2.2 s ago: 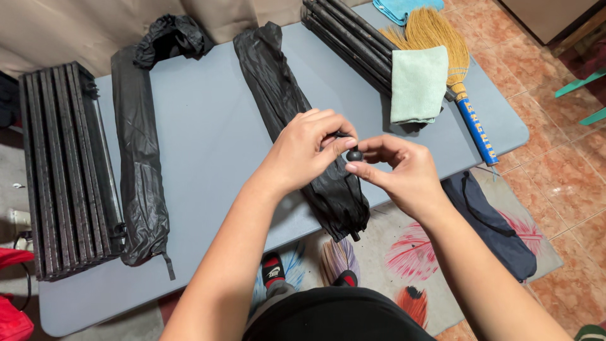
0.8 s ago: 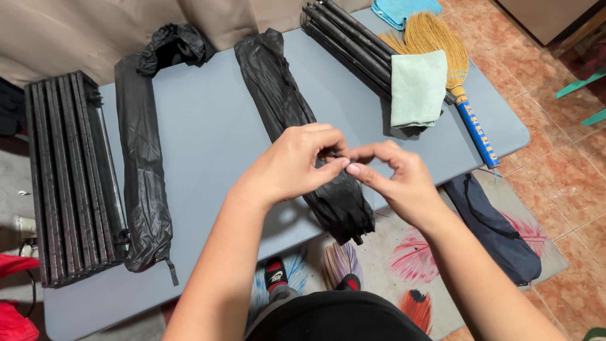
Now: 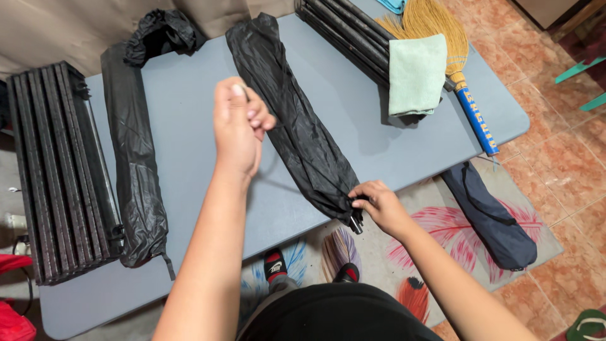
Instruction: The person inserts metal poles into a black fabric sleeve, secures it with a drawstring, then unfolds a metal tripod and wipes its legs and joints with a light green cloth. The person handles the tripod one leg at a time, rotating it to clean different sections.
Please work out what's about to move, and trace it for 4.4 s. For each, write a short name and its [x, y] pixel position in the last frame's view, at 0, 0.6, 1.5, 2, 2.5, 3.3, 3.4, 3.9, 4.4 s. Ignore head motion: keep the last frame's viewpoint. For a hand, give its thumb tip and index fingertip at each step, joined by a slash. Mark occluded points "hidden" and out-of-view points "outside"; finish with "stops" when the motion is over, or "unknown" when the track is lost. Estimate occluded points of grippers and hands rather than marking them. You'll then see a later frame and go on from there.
black drawstring sleeve with poles: [295, 120] [297, 117] [290, 114] [284, 117] [171, 113] [97, 138] [102, 137] [98, 130] [98, 130]
light green cloth: [417, 75] [417, 75] [417, 75] [417, 75] [417, 75] [417, 75] [417, 75] [417, 75] [379, 92]
left hand: [238, 84]/[248, 89] [351, 209]/[343, 201] [306, 173]/[292, 180] [327, 183]/[305, 183] [234, 198]/[203, 184] [160, 209]/[117, 190] [162, 204]/[118, 186] [196, 163]/[164, 134] [302, 137]/[293, 118]
right hand: [354, 204]/[352, 194] [358, 207]/[355, 199] [349, 203]/[349, 181] [305, 219]/[317, 191] [238, 245]/[235, 213] [190, 207]/[172, 187] [188, 204]/[168, 181] [264, 151]/[257, 126] [367, 109]/[396, 62]

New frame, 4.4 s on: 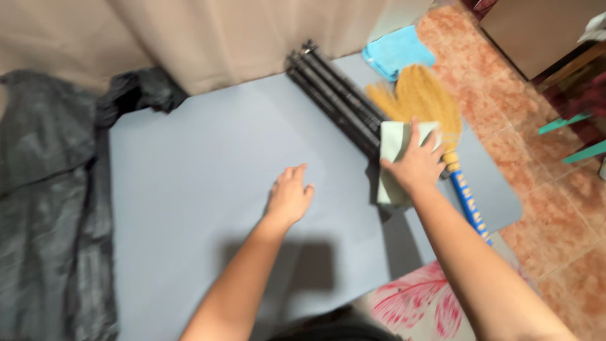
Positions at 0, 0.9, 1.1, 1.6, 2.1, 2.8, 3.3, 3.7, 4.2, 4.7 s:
black folding metal tripod frame: [350, 112] [342, 141] [356, 130] [343, 119] [292, 118] [256, 135] [249, 154] [258, 136] [260, 145] [265, 127]
light green cloth: [400, 156] [460, 150] [497, 184] stops
left hand: [310, 188]/[301, 166] [324, 154]/[308, 153] [336, 160]/[326, 156] [315, 142]/[304, 136] [241, 142]/[228, 138] [178, 152]/[158, 136] [150, 145]/[163, 172] [148, 163]/[165, 185] [187, 195]/[184, 201] [180, 170]/[192, 193]
right hand: [381, 163]/[415, 118] [401, 133]/[404, 115] [375, 119]/[369, 111] [346, 134]/[349, 121] [326, 118]/[336, 99] [377, 85]/[370, 74] [349, 129]/[328, 191] [417, 91]/[366, 149] [428, 129]/[366, 138] [366, 109]/[377, 130]

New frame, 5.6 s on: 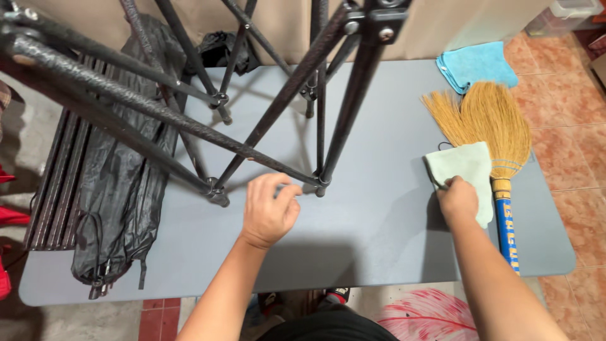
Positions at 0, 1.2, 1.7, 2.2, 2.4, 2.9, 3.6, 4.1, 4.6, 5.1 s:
black folding metal tripod frame: [256, 95] [256, 95] [266, 86] [265, 91] [268, 90] [264, 90] [275, 90] [265, 90] [276, 89] [270, 97]
light green cloth: [462, 175] [371, 188] [382, 99] [354, 143] [345, 165] [370, 110] [350, 160] [381, 96] [352, 168] [396, 88]
left hand: [293, 199]/[298, 190] [332, 178]/[337, 163] [337, 97]/[333, 71] [335, 96]/[327, 95] [336, 93]/[324, 93] [338, 94]/[327, 91] [338, 94]/[323, 90] [341, 95]/[325, 93] [342, 96]/[327, 96] [340, 99]/[325, 98]
right hand: [443, 192]/[449, 183] [381, 161]/[381, 156] [379, 102]/[433, 59] [352, 142]/[365, 107] [336, 161]/[341, 147] [382, 83]/[384, 48] [349, 151]/[355, 142] [442, 71]/[396, 58] [337, 160]/[339, 163] [396, 71]/[403, 69]

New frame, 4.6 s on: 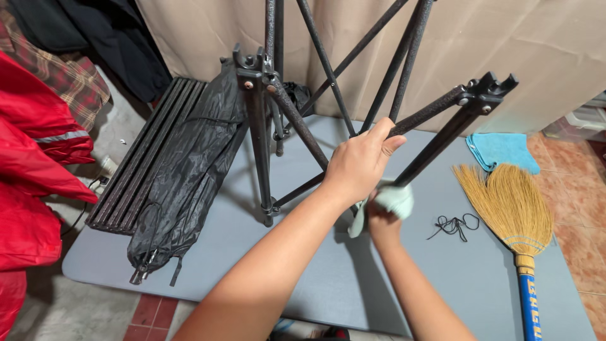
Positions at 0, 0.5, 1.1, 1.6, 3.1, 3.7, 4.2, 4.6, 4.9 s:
black folding metal tripod frame: [333, 123] [332, 128] [331, 121] [334, 122] [365, 100] [362, 96] [361, 92] [356, 97] [354, 99]
light green cloth: [386, 202] [443, 139] [409, 180] [389, 199] [312, 174] [323, 166] [331, 149] [348, 158] [348, 155]
left hand: [403, 137]/[386, 135] [400, 138]/[384, 136] [393, 138]/[386, 125] [390, 143]/[393, 110] [320, 82]/[318, 59] [327, 84]/[318, 71] [329, 85]/[319, 72] [330, 88]/[319, 77] [324, 87]/[316, 76]
right hand: [371, 193]/[373, 196] [442, 126]/[448, 126] [392, 167]/[401, 166] [377, 198]/[378, 195] [317, 116]/[330, 87] [339, 109]/[333, 96] [323, 122]/[347, 102] [352, 156]/[343, 130] [331, 148]/[348, 142]

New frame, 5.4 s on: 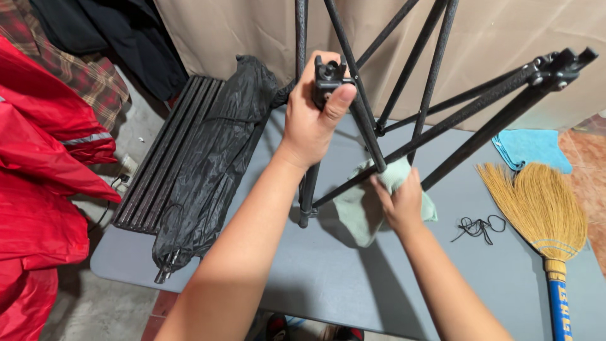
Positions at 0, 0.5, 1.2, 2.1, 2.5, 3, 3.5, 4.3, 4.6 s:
light green cloth: [374, 201] [371, 214] [367, 209] [361, 204] [365, 207] [369, 180] [418, 148] [429, 132] [392, 159]
left hand: [355, 88]/[343, 83] [351, 90]/[342, 79] [350, 101]/[339, 73] [347, 101]/[336, 73] [346, 101]/[334, 71] [348, 102]/[335, 68] [354, 103]/[341, 77] stops
right hand: [375, 181]/[385, 174] [379, 192]/[384, 181] [404, 171]/[386, 183] [379, 191]/[383, 177] [393, 208]/[394, 193] [411, 145]/[412, 133] [505, 74]/[471, 81] [487, 84]/[471, 84] [426, 121]/[429, 116]

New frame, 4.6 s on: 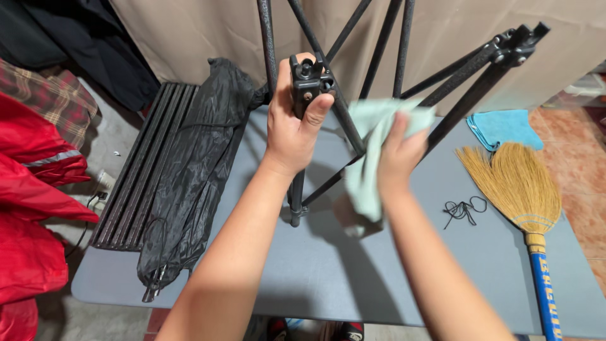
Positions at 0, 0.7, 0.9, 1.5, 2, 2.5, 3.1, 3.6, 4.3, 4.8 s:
black folding metal tripod frame: [355, 99] [356, 110] [357, 105] [347, 102] [349, 102] [344, 115] [344, 115] [344, 115] [344, 115] [361, 97]
light green cloth: [374, 152] [330, 189] [325, 183] [322, 195] [309, 222] [334, 236] [328, 217] [305, 233] [235, 205] [315, 153]
left hand: [332, 98]/[317, 73] [334, 94]/[317, 71] [336, 97]/[320, 73] [335, 96]/[317, 64] [340, 94]/[318, 61] [323, 201]/[302, 171] [293, 231]/[291, 202] [232, 230]/[246, 220] [184, 173]/[210, 162] [317, 108]/[299, 88]
right hand: [404, 112]/[406, 106] [351, 176]/[349, 162] [339, 171]/[341, 169] [344, 167]/[336, 166] [306, 189]/[305, 186] [342, 196]/[338, 199] [374, 209]/[357, 194] [338, 231]/[333, 232] [385, 157]/[368, 143] [353, 117]/[331, 100]

